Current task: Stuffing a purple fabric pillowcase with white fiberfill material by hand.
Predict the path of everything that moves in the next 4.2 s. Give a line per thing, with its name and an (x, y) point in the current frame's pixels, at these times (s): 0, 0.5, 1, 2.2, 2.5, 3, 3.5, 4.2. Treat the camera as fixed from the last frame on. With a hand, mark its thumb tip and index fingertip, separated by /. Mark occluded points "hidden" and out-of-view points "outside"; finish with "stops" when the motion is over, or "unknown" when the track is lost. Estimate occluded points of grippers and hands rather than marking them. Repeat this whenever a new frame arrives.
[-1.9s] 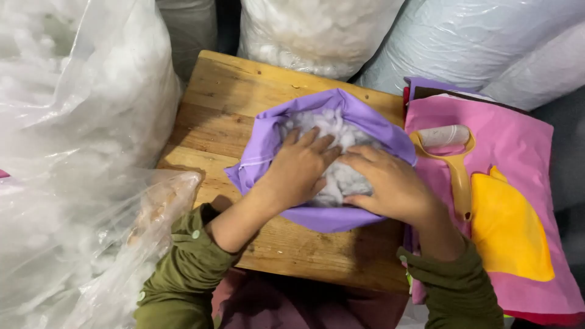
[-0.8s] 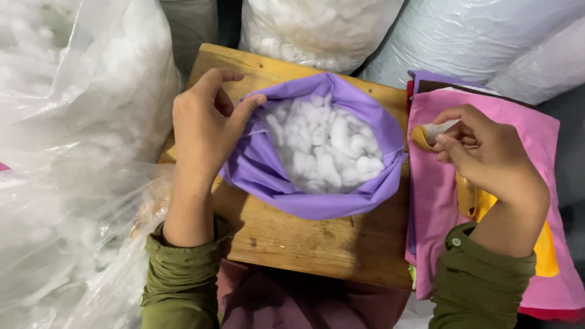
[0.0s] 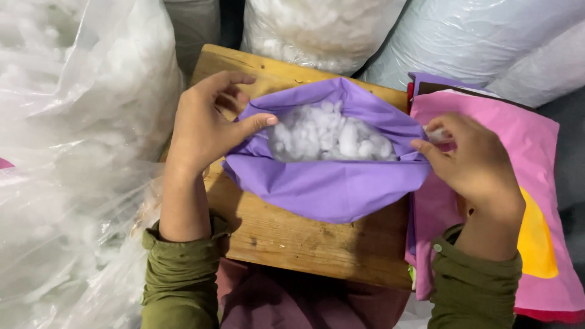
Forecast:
clear plastic bag of fiberfill: (71, 247) (71, 247) (71, 247) outside outside outside outside outside
large clump of white fiberfill: hidden hidden hidden hidden hidden hidden (58, 256) (61, 273)
left hand: (276, 122)/(256, 82) (249, 131)/(277, 78) (313, 151)/(324, 111) (1, 299)/outside outside outside outside outside/(16, 276)
right hand: (415, 144)/(427, 134) (366, 213)/(368, 117) (351, 194)/(329, 149) (109, 276)/(83, 291) (4, 247)/outside outside (94, 267)/(96, 243) (112, 260)/(101, 240)

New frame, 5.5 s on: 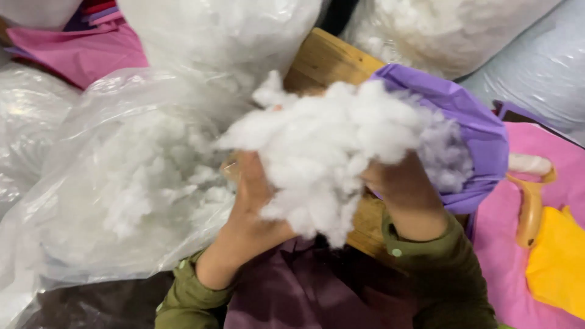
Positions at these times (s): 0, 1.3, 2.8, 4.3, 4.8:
large clump of white fiberfill: (320, 146) (411, 113) (395, 92) (409, 90) (400, 83)
left hand: (315, 223)/(245, 153) (450, 127)/(452, 106) (436, 128)/(438, 107) (436, 92)/(445, 68) (424, 99)/(428, 79)
right hand: (324, 151)/(327, 105) (424, 139)/(423, 136) (490, 115)/(534, 87) (450, 105)/(469, 90) (448, 115)/(463, 104)

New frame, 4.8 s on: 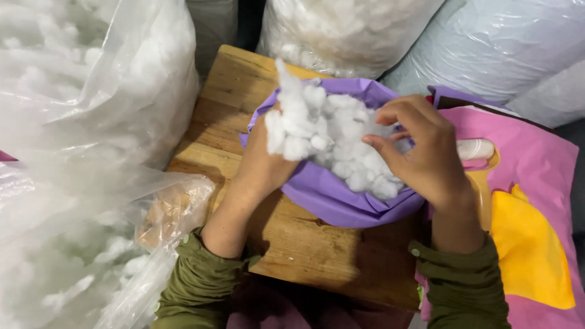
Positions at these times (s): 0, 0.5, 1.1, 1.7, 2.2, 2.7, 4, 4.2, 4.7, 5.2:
large clump of white fiberfill: (298, 119) (308, 124) (325, 144) (357, 163) (382, 115) (358, 151) (371, 122) (350, 135) (362, 143) hidden
left hand: (325, 136)/(331, 105) (341, 146)/(344, 117) (327, 154)/(329, 136) (355, 167)/(341, 156) (343, 128)/(339, 121) (358, 150)/(363, 136) (329, 117)/(328, 114) (336, 147)/(342, 120) (330, 159)/(335, 112) (316, 141)/(323, 114)
right hand: (366, 137)/(378, 123) (331, 163)/(326, 161) (351, 134)/(343, 123) (372, 168)/(364, 152) (446, 132)/(447, 112) (385, 144)/(378, 139) (436, 130)/(425, 120) (365, 151)/(359, 125) (390, 153)/(379, 137) (360, 174)/(354, 163)

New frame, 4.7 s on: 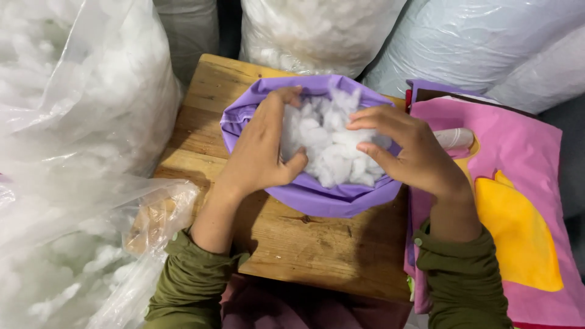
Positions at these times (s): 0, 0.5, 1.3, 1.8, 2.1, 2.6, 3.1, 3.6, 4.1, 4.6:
purple fabric pillowcase: (318, 146) (318, 146) (318, 146) (318, 146) (318, 146) (325, 153) (331, 152) (345, 135) (354, 129) (335, 142)
left hand: (301, 155)/(300, 108) (291, 140)/(297, 113) (310, 154)/(315, 132) (322, 171)/(327, 143) (319, 163)/(318, 146) (242, 154)/(242, 151) (278, 126)/(269, 134) (223, 97)/(237, 64) (194, 84)/(212, 43) (235, 129)/(234, 66)
right hand: (359, 145)/(346, 130) (337, 169)/(330, 158) (352, 152)/(346, 142) (354, 153)/(341, 140) (327, 161)/(322, 142) (404, 155)/(395, 165) (413, 139)/(405, 137) (469, 138)/(449, 128) (530, 117)/(510, 107) (448, 152)/(455, 132)

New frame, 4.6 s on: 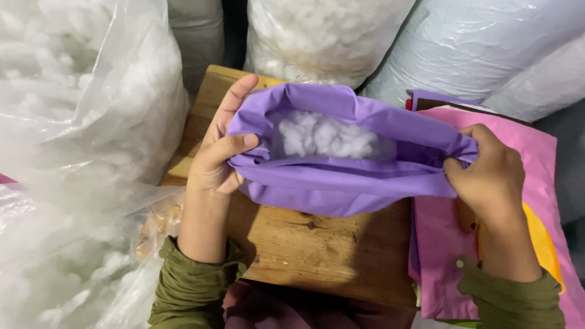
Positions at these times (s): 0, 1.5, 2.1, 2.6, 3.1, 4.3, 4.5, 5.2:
purple fabric pillowcase: (346, 151) (325, 155) (324, 155) (324, 174) stops
small clump of white fiberfill: hidden hidden hidden hidden hidden (253, 174) (356, 120) (362, 123)
left hand: (255, 139)/(254, 80) (363, 219)/(358, 168) (306, 254)/(309, 237) outside outside (225, 214)/(201, 176) (310, 145)/(316, 116) (352, 109)/(319, 127)
right hand: (454, 161)/(460, 142) (408, 144)/(419, 116) (421, 134)/(423, 108) (166, 291)/(145, 280) outside/(31, 324) (255, 183)/(252, 155) (332, 135)/(346, 115) (382, 144)/(381, 119)

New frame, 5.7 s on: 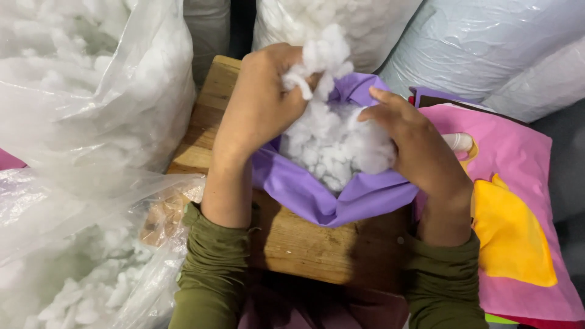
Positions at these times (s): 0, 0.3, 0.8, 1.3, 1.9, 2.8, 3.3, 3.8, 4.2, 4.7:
small clump of white fiberfill: (318, 66) (341, 90) (363, 109) (312, 66) (344, 79) (328, 82) (368, 105) (320, 82) (345, 103) (370, 100)
left hand: (314, 77)/(320, 87) (310, 106)/(327, 104) (326, 123)/(358, 110) (339, 60)/(328, 65) (340, 57)/(348, 64) (301, 96)/(345, 65) (337, 115)/(388, 81) (293, 98)/(341, 55) (321, 114)/(365, 82) (336, 108)/(365, 83)
right hand: (399, 146)/(366, 121) (371, 142)/(369, 129) (374, 126)/(389, 99) (361, 135)/(360, 91) (374, 123)/(383, 106) (354, 147)/(350, 143) (362, 143)/(381, 111) (342, 141)/(357, 96) (349, 145)/(348, 146) (368, 142)/(368, 143)

